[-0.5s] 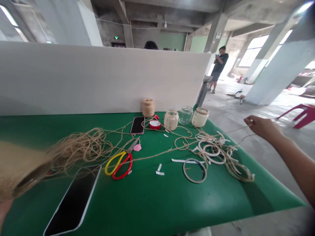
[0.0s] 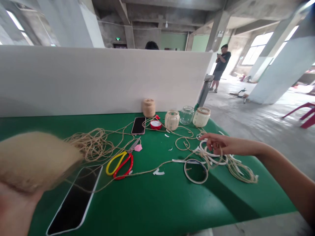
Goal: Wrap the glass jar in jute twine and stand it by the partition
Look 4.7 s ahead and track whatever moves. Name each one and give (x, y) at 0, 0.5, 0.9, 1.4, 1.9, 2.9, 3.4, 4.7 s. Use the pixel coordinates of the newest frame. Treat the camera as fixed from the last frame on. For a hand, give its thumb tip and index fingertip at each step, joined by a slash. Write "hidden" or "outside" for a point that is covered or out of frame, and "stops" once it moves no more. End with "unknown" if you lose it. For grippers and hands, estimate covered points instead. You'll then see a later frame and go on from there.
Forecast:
large ball of jute twine: hidden hidden (149, 169) (159, 168) (161, 166) (162, 174) (171, 168) (165, 166)
length of jute twine: (170, 162) (179, 195) (179, 195) (125, 201) (156, 177) (129, 134) hidden (152, 169)
right hand: (215, 147)/(201, 138) (161, 179)/(165, 142) (151, 182)/(164, 148) (160, 179)/(176, 152) (162, 177)/(178, 153) (164, 189)/(180, 158) (174, 178)/(187, 155) (165, 177)/(182, 155)

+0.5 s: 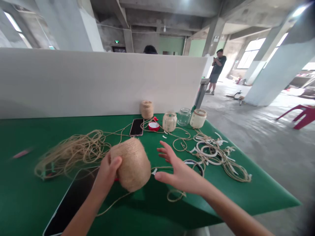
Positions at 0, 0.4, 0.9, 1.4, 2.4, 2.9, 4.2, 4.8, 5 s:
large ball of jute twine: hidden (147, 169) (157, 169) (159, 167) (160, 174) (169, 168) (163, 166) stops
length of jute twine: (176, 194) (176, 194) (123, 201) (153, 177) (127, 135) hidden (150, 169) (155, 164) (153, 164)
right hand: (158, 178)/(163, 142) (149, 182)/(162, 149) (157, 178)/(173, 152) (159, 177)/(175, 153) (162, 188)/(177, 158) (171, 177)/(184, 156) (162, 177)/(179, 156) stops

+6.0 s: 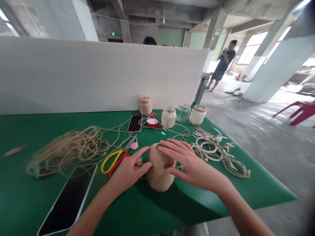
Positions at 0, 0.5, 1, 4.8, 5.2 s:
red and yellow scissors: (118, 159) (118, 159) (118, 159) hidden (122, 192)
length of jute twine: (141, 178) (140, 170) (135, 181) stops
left hand: (149, 162)/(149, 149) (138, 168)/(143, 158) (132, 177)/(137, 180) unknown
right hand: (170, 171)/(159, 149) (168, 168)/(159, 148) (161, 178)/(151, 161) (162, 169)/(157, 152) (161, 170)/(158, 152)

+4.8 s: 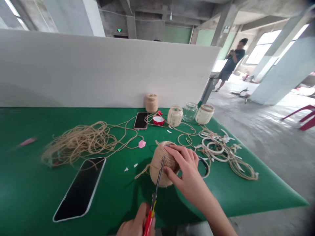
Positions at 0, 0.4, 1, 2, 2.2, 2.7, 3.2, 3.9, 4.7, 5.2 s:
large ball of jute twine: (163, 165) (164, 164) (160, 166) (163, 169) (163, 167) (155, 133) stops
red and yellow scissors: hidden (131, 185) (127, 150) stops
thin roll of white tape: (201, 167) (201, 167) (201, 167) (201, 167) (201, 167) (201, 167) (198, 167) (198, 168) (176, 150) (169, 157)
right hand: (169, 166)/(165, 149) (168, 166)/(165, 149) (156, 175)/(155, 157) (168, 188)/(179, 154) (167, 187)/(177, 148) (189, 150)/(187, 146) (199, 180)/(195, 172) (203, 180)/(199, 180) (178, 160)/(177, 161) (177, 164)/(172, 169)

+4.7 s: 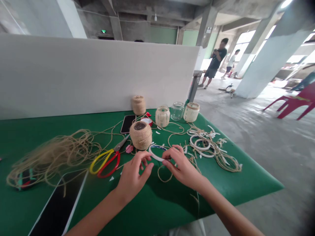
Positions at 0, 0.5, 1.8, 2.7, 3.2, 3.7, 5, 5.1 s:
thin roll of white tape: (159, 153) (153, 161) (160, 158) (161, 156) (159, 154) (160, 161) stops
left hand: (151, 164)/(151, 157) (141, 164)/(145, 160) (151, 168)/(151, 168) (151, 167)/(151, 162) (148, 167)/(149, 169) (153, 175)/(156, 178) (144, 141)/(132, 118) (144, 140)/(130, 117)
right hand: (165, 162)/(164, 163) (163, 166)/(159, 172) (158, 175)/(154, 175) (160, 172)/(156, 172) (161, 173)/(157, 171) (165, 172)/(170, 178) (145, 146)/(154, 123) (144, 147)/(153, 124)

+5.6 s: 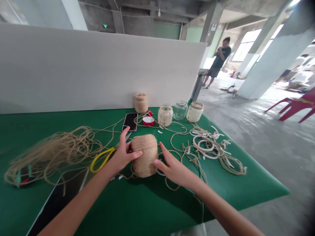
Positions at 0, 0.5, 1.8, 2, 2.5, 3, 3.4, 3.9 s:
small strip of white tape: hidden hidden (131, 136) (135, 151) (141, 155) (143, 156) (146, 154) (146, 154)
left hand: (142, 150)/(129, 128) (144, 150)/(130, 129) (133, 145)/(133, 139) (133, 151)/(130, 157) (138, 154)/(136, 160) (140, 156)/(138, 163) (142, 152)/(141, 159) (142, 152)/(139, 158)
right hand: (155, 163)/(159, 143) (149, 166)/(158, 141) (146, 177)/(146, 140) (147, 177)/(147, 141) stops

